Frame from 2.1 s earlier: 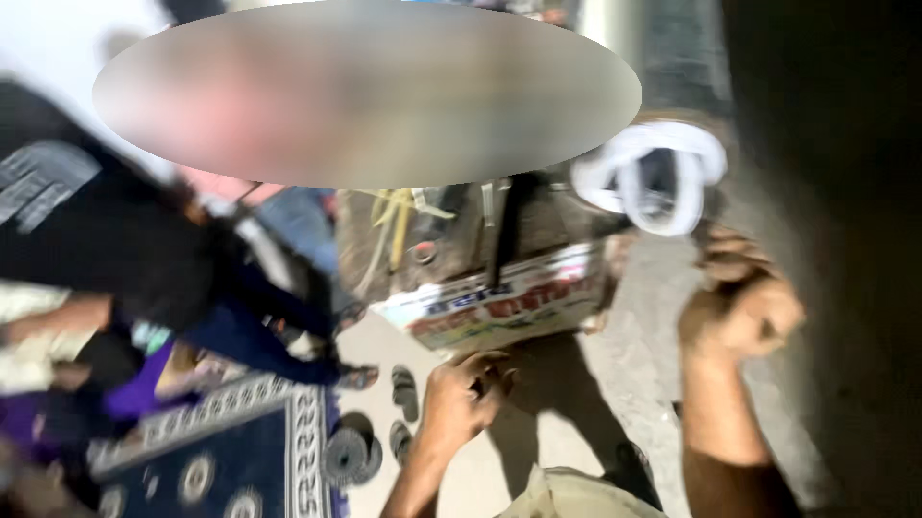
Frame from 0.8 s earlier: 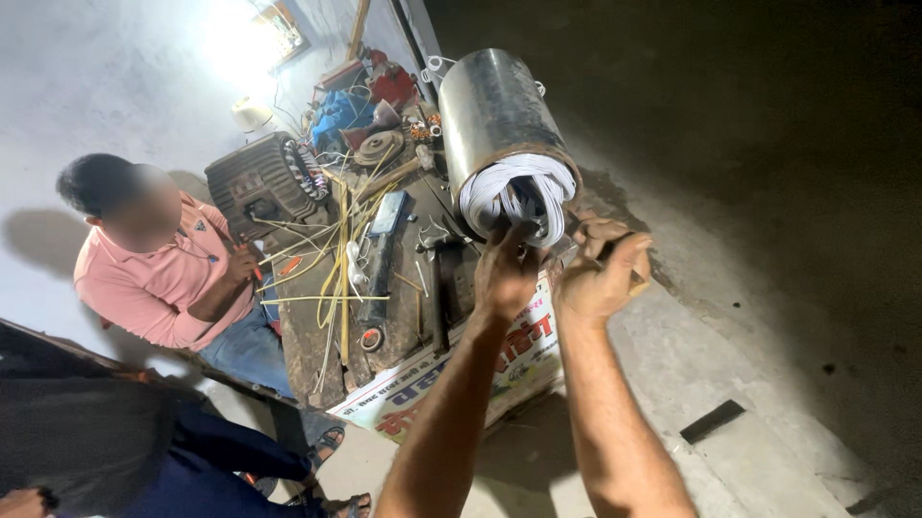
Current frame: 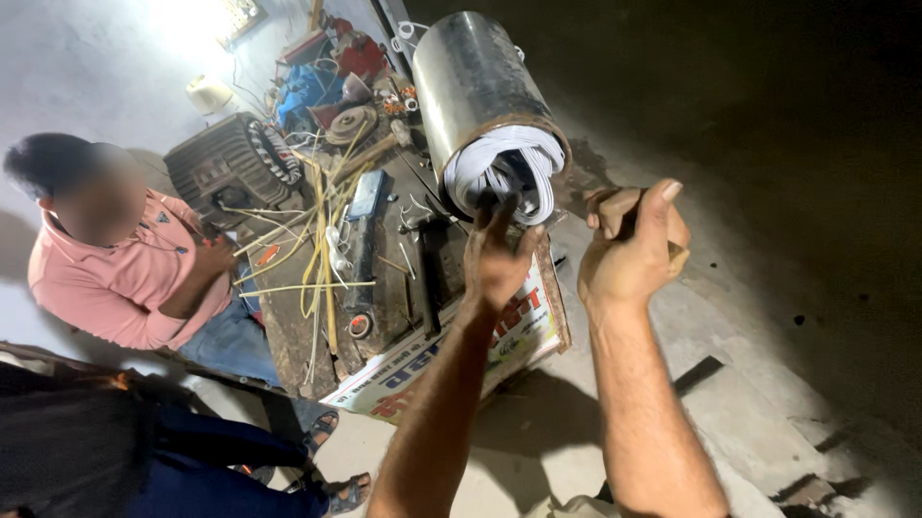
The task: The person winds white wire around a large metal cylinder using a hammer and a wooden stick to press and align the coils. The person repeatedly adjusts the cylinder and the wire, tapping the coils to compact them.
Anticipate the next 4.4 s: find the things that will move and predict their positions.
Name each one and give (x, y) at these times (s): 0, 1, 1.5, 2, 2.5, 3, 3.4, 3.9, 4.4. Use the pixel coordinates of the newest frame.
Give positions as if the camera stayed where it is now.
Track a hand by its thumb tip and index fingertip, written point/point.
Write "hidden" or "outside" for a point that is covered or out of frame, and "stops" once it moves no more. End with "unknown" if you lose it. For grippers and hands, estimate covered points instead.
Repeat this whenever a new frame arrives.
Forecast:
long flat wooden stick: (598, 210) (583, 222) (587, 219) (581, 205) (608, 253) (583, 190) (595, 235) (627, 239) (675, 268)
left hand: (538, 229)/(514, 195) (537, 231)/(518, 219) (533, 229)/(518, 214) (535, 239)/(508, 194) (533, 224)/(510, 197) (527, 226)/(513, 204) (536, 228)/(510, 200) (537, 244)/(513, 208) (536, 233)/(511, 209)
right hand: (676, 190)/(619, 226) (611, 209)/(573, 220) (618, 208)/(577, 222) (653, 188)/(605, 224) (701, 289)/(645, 297) (607, 163)/(572, 191) (658, 232)/(617, 260) (753, 267)/(676, 291) (904, 310)/(775, 332)

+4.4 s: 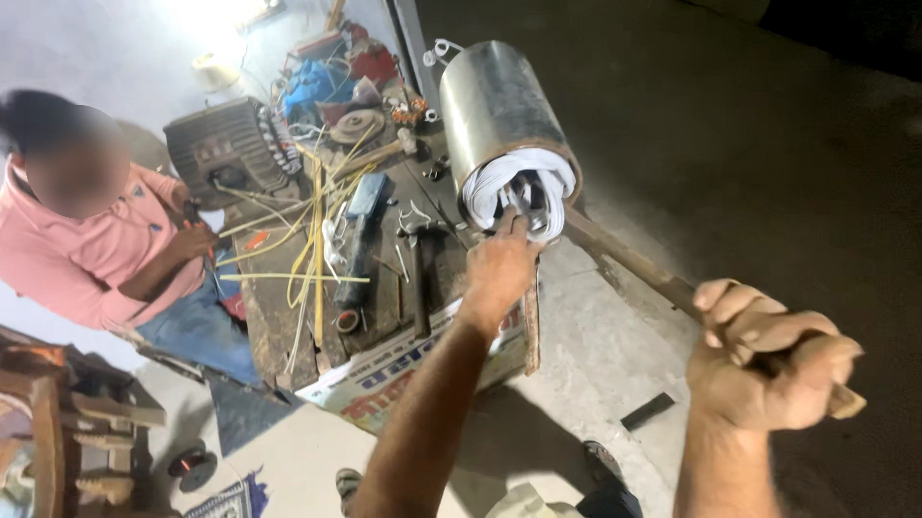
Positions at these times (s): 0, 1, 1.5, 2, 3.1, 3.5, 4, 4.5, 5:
long flat wooden stick: (677, 292) (711, 328) (695, 230) (689, 217) (592, 302) (538, 288) (529, 294) (515, 300) (545, 299)
left hand: (542, 246)/(521, 219) (519, 266)/(512, 219) (517, 264)/(518, 232) (533, 256)/(517, 239) (540, 296)/(495, 263) (579, 280)/(556, 270) (574, 286)/(530, 296) (556, 310)/(523, 311) (592, 312)/(553, 308)
right hand: (856, 350)/(751, 357) (826, 369)/(773, 359) (583, 265)/(558, 233) (573, 243)/(555, 227) (682, 389)/(667, 354) (549, 349)/(535, 335) (508, 376)/(506, 352) (476, 378)/(479, 355) (535, 372)/(533, 356)

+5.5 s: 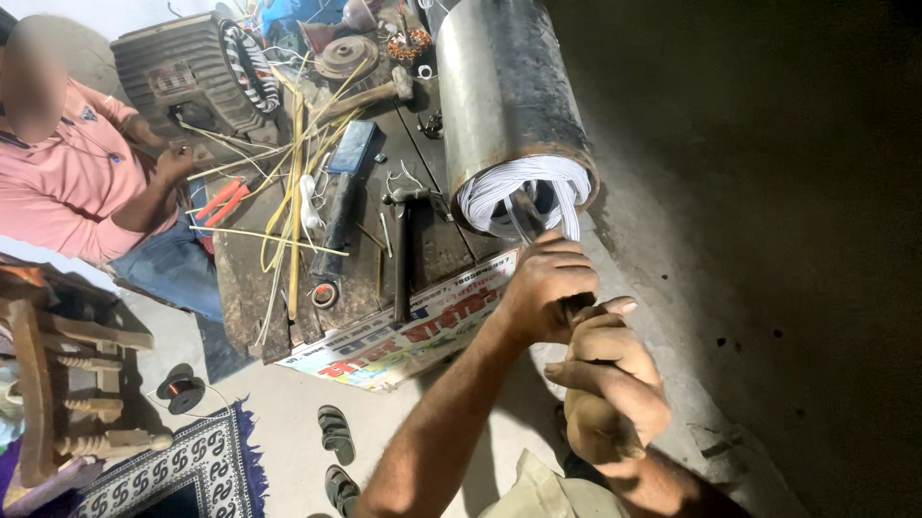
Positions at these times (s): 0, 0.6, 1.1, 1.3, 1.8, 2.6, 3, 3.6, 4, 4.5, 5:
long flat wooden stick: (573, 302) (585, 310) (585, 328) (592, 333) (602, 335) (625, 372) (493, 421) (454, 335) (443, 215) stops
left hand: (599, 312)/(573, 300) (635, 296)/(588, 309) (628, 314)/(592, 322) (627, 314)/(596, 322) (549, 287)/(522, 240) (516, 263)/(508, 217) (458, 390)/(482, 351) (416, 297)/(428, 300) (465, 290)/(467, 281) (505, 278)/(505, 227) (526, 258)/(521, 215)
right hand: (641, 459)/(556, 366) (611, 410)/(584, 391) (614, 444)/(583, 410) (598, 430)/(597, 418) (729, 419)/(732, 455) (736, 421)/(771, 456) (514, 482)/(512, 479) (487, 394)/(475, 377) (468, 264)/(461, 249) (547, 281)/(547, 280) (550, 265)/(554, 260)

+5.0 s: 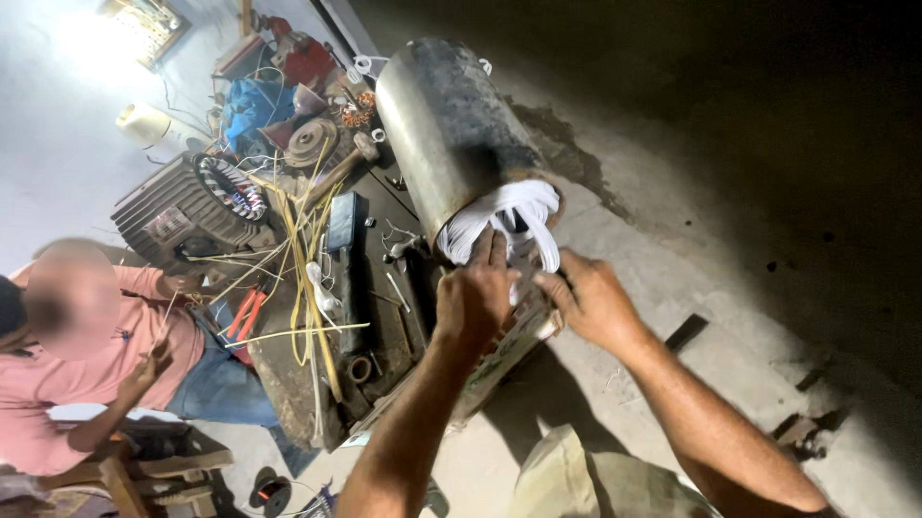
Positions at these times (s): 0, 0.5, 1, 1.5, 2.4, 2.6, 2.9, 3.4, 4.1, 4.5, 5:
left hand: (517, 272)/(497, 232) (503, 263)/(494, 231) (518, 273)/(492, 226) (520, 274)/(496, 233) (409, 275)/(415, 274) (394, 242)/(409, 222) (349, 180)/(360, 174) (354, 119)/(335, 112) (384, 52)/(406, 64) (387, 71)/(409, 79) (388, 82)/(411, 92)
right hand: (538, 275)/(542, 267) (524, 258)/(525, 251) (560, 254)/(561, 236) (549, 151)/(555, 150) (420, 205)/(439, 178) (371, 260)/(383, 219) (545, 139)/(580, 120) (483, 130)/(533, 71) (548, 305)/(558, 301) (487, 297)/(485, 268) (476, 286)/(488, 279)

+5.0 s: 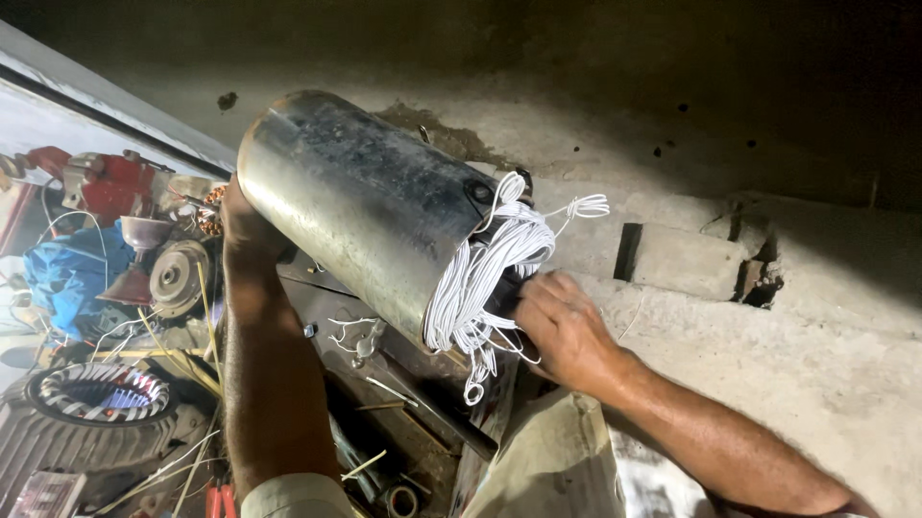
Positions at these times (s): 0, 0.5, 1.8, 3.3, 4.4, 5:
left hand: (262, 164)/(294, 160) (286, 172)/(310, 158) (304, 159)/(322, 152) (301, 168)/(316, 160) (280, 188)/(292, 181) (305, 184)/(320, 180)
right hand: (517, 339)/(531, 327) (524, 333)/(524, 317) (548, 313)/(542, 221) (526, 319)/(534, 202) (534, 290)/(563, 211) (539, 306)/(526, 256)

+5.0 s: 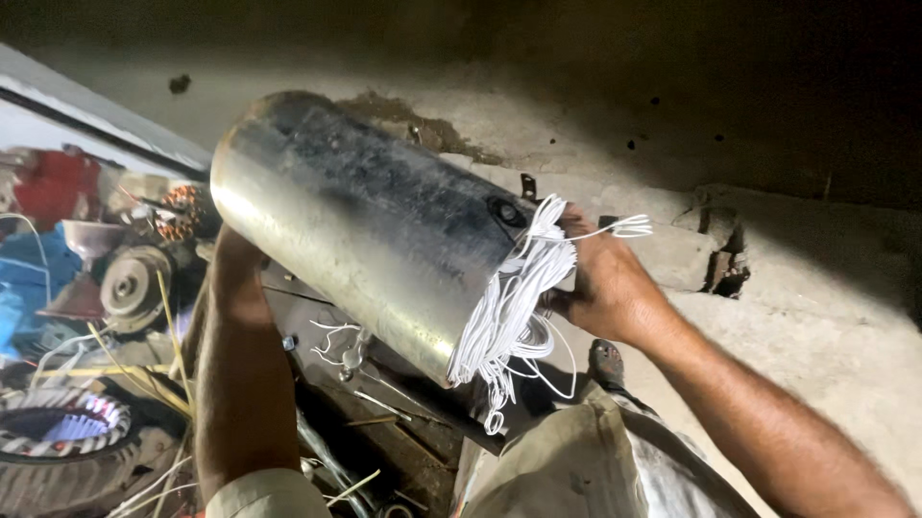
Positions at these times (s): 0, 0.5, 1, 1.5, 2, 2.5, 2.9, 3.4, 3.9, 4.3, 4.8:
long flat wooden stick: hidden hidden (410, 352) (408, 323) (505, 340) (693, 357) (708, 373) (721, 363) (720, 341) (728, 370) (659, 349)
left hand: (278, 176)/(294, 171) (290, 168)/(300, 161) (312, 265)/(307, 257) (429, 374)/(417, 366) (460, 390)/(441, 374) (661, 409)/(673, 408) (818, 430)/(843, 388) (874, 430)/(911, 401) (695, 349)/(733, 317) (722, 401)/(728, 353) (302, 153)/(253, 134)
right hand: (548, 305)/(533, 253) (518, 285)/(569, 218) (613, 313)/(643, 286) (482, 357)/(456, 332) (554, 372)/(546, 352) (767, 355)/(741, 331) (833, 401)/(788, 344) (840, 360)/(826, 321) (819, 382)/(800, 345) (797, 412)/(764, 371) (775, 410)/(758, 389)

